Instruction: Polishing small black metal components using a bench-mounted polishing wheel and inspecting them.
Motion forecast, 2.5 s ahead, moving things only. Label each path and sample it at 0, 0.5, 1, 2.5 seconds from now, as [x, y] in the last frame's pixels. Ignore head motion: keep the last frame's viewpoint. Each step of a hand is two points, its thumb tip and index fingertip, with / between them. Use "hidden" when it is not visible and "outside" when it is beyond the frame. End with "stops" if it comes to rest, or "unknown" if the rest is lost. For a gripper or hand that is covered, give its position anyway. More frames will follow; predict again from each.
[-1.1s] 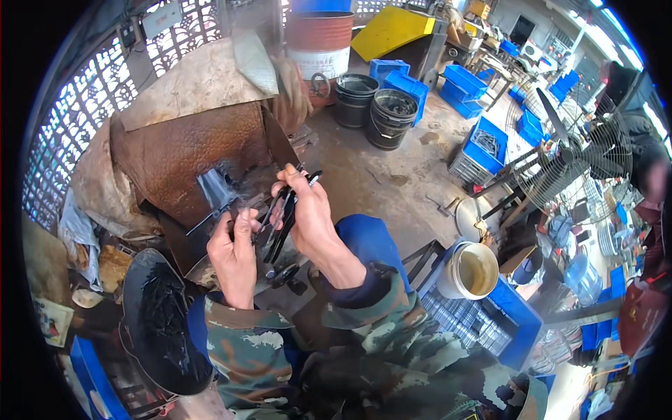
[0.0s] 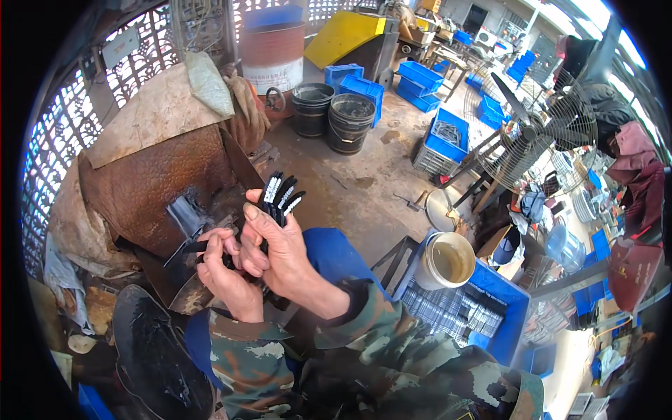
bunch of black metal strips: [270, 215] [287, 276] [368, 270] [447, 259]
single black metal strip: [202, 247] [258, 269] [300, 247] [349, 243]
left hand: [207, 240]/[222, 236] [276, 256]/[272, 247] [329, 233]/[327, 215] [349, 249]/[346, 251]
right hand: [251, 211]/[248, 197] [293, 312]/[271, 244] [392, 288]/[387, 278] [460, 264]/[466, 262]

